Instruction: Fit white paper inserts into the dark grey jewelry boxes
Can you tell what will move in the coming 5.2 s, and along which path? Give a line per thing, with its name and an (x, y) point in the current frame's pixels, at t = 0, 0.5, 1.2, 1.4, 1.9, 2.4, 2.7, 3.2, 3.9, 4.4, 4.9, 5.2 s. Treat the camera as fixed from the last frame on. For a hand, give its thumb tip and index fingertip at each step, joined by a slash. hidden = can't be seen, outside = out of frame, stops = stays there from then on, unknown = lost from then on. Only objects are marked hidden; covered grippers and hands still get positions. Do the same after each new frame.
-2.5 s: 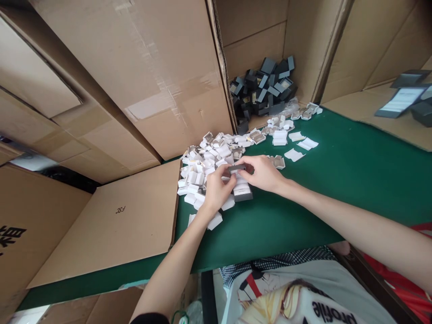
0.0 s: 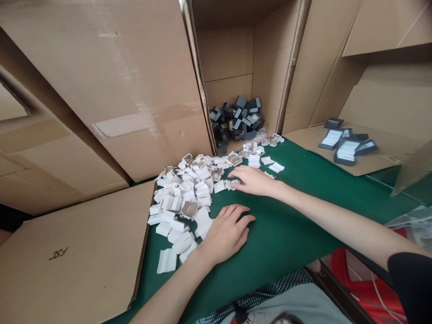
dark grey jewelry box: hidden hidden (223, 141) (223, 146) (233, 205) (224, 193) (217, 189) (235, 203) (243, 208) (249, 217) (243, 219) (243, 219)
white paper insert: (227, 184) (227, 184) (227, 184) (227, 184) (227, 184) (227, 184) (227, 184) (227, 184) (227, 184) (237, 195) (244, 193) (240, 201)
white paper insert: (236, 184) (237, 189) (254, 191) (254, 191) (254, 191) (254, 191) (256, 190) (259, 187) (256, 179) stops
left hand: (248, 229)/(255, 221) (248, 229)/(255, 222) (248, 232)/(254, 226) (244, 228)/(257, 218) (237, 217)/(217, 180) (228, 205)/(217, 188) (220, 199)/(210, 183) (232, 214)/(229, 194) (248, 234)/(241, 198) (250, 246)/(248, 224) (228, 204)/(226, 189) (231, 203)/(229, 188)
right hand: (233, 185)/(229, 179) (234, 190)/(233, 186) (217, 152)/(224, 141) (223, 146)/(233, 138) (241, 195)/(233, 186) (239, 176)/(236, 180) (237, 195)/(236, 189) (255, 192)/(253, 188) (247, 183)/(246, 181) (242, 193)/(244, 192) (247, 186)/(248, 184) (244, 196)/(246, 192)

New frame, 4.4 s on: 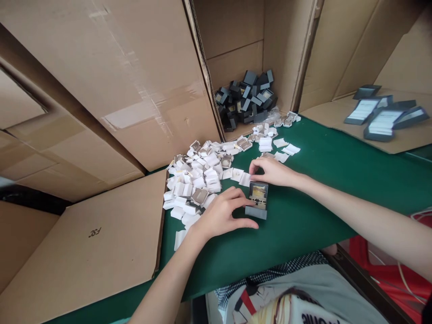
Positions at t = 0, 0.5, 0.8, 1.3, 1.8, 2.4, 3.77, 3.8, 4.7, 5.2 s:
dark grey jewelry box: (257, 201) (250, 202) (250, 202) (250, 202) (248, 202) (232, 189) (239, 192) stops
white paper insert: (244, 178) (250, 176) (246, 185) (246, 160) (243, 176) hidden (237, 193) (238, 193) (235, 194) (240, 195)
left hand: (259, 228)/(257, 208) (236, 188)/(233, 174) (238, 187)/(237, 172) (227, 180)/(221, 163) (260, 222)/(252, 185) (247, 205)/(238, 171) (236, 190)/(238, 174) (236, 189)/(239, 173) (235, 187)/(236, 171) (236, 188)/(239, 177)
right hand: (251, 178)/(253, 176) (256, 170)/(256, 167) (252, 180)/(255, 176) (253, 159)/(255, 156) (249, 175)/(249, 171) (240, 192)/(237, 197) (240, 178)/(243, 182) (241, 177)/(243, 182) (239, 177)/(243, 182) (225, 178)/(230, 178)

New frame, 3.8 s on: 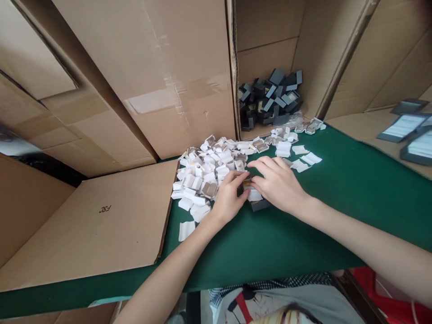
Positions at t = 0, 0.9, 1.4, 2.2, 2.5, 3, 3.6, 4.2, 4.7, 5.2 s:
dark grey jewelry box: (256, 193) (255, 193) (256, 195) (253, 195) (250, 193) (256, 190) (254, 190) (252, 189) (249, 186) (251, 186)
white paper insert: (255, 194) (254, 193) (255, 193) (252, 193) (250, 194) (252, 189) (253, 191) (248, 190) (246, 187) (246, 187)
left hand: (247, 190)/(252, 174) (246, 187)/(250, 171) (247, 188)/(252, 178) (244, 188)/(248, 169) (242, 185)/(245, 168) (253, 190)/(253, 187) (246, 190)/(248, 190) (242, 188)/(247, 187) (244, 192)/(249, 187) (243, 189)/(248, 184)
right hand: (255, 178)/(256, 183) (253, 177)/(257, 184) (241, 177)/(245, 177) (258, 179)/(255, 182) (253, 185)/(253, 185) (255, 180)/(253, 182) (253, 180)/(250, 183) (251, 187)/(253, 189) (250, 186)/(248, 183) (249, 181)/(249, 184)

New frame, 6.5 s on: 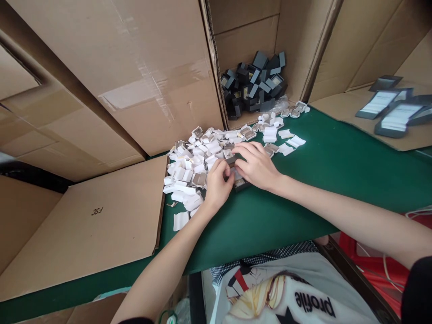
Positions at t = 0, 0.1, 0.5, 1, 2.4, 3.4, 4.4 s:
dark grey jewelry box: (237, 173) (236, 173) (237, 174) (237, 173) (237, 173) (235, 173) (225, 178)
white paper insert: (270, 149) (270, 149) (270, 149) (270, 149) hidden (263, 148) (236, 171)
left hand: (230, 174)/(228, 177) (229, 174)/(226, 178) (227, 173)/(228, 176) (230, 173)/(233, 173) (244, 188)/(235, 155) (245, 184)/(235, 155) (233, 172)/(229, 162)
right hand: (239, 164)/(237, 169) (239, 165)/(237, 169) (239, 166)/(238, 171) (238, 169)/(239, 173) (246, 159)/(242, 163) (263, 153)/(257, 141) (241, 173)/(242, 158)

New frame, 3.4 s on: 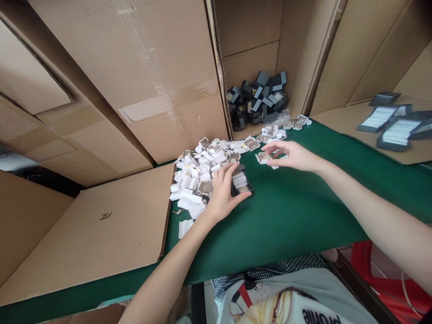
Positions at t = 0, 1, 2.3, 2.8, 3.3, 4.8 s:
dark grey jewelry box: (240, 182) (232, 186) (232, 186) (232, 186) (232, 186) (244, 185)
white paper insert: (267, 158) (241, 180) (247, 182) (248, 181) (245, 181) (259, 184)
left hand: (250, 193)/(240, 164) (239, 180)/(235, 171) (246, 193)/(241, 176) (248, 193)/(244, 174) (246, 192)/(242, 175) (247, 193)/(248, 177)
right hand: (267, 164)/(261, 152) (246, 182)/(247, 168) (250, 191)/(240, 176) (250, 192)/(246, 175) (249, 193)/(244, 177) (260, 187)/(254, 185)

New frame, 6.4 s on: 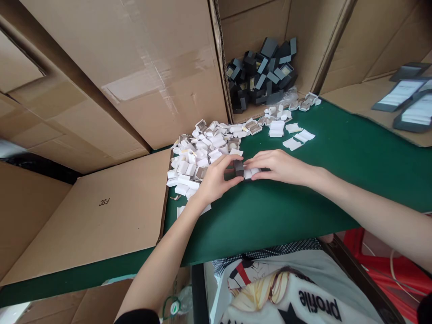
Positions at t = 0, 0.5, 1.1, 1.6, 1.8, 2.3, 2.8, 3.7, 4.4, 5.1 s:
dark grey jewelry box: (240, 170) (239, 169) (238, 170) (238, 171) (237, 171) (238, 174) (239, 174) (238, 174) (230, 171) (231, 170)
white paper insert: (251, 172) (246, 167) (244, 169) (245, 170) (245, 170) (246, 173) (247, 173) (244, 175) (237, 173) (237, 171)
left hand: (242, 178)/(245, 162) (237, 179)/(236, 160) (240, 182)/(238, 165) (240, 181)/(240, 165) (240, 181)/(240, 165) (243, 183)/(242, 169) (243, 184)/(240, 172) (246, 185)/(238, 173) (236, 181)/(239, 163) (233, 180)/(234, 154)
right hand: (252, 178)/(246, 174) (255, 163)/(255, 165) (249, 168)/(250, 172) (251, 171)/(252, 171) (250, 170)/(245, 165) (248, 175)/(241, 173) (245, 175)/(245, 169) (246, 176)/(238, 174) (243, 197)/(232, 172) (244, 187)/(232, 165)

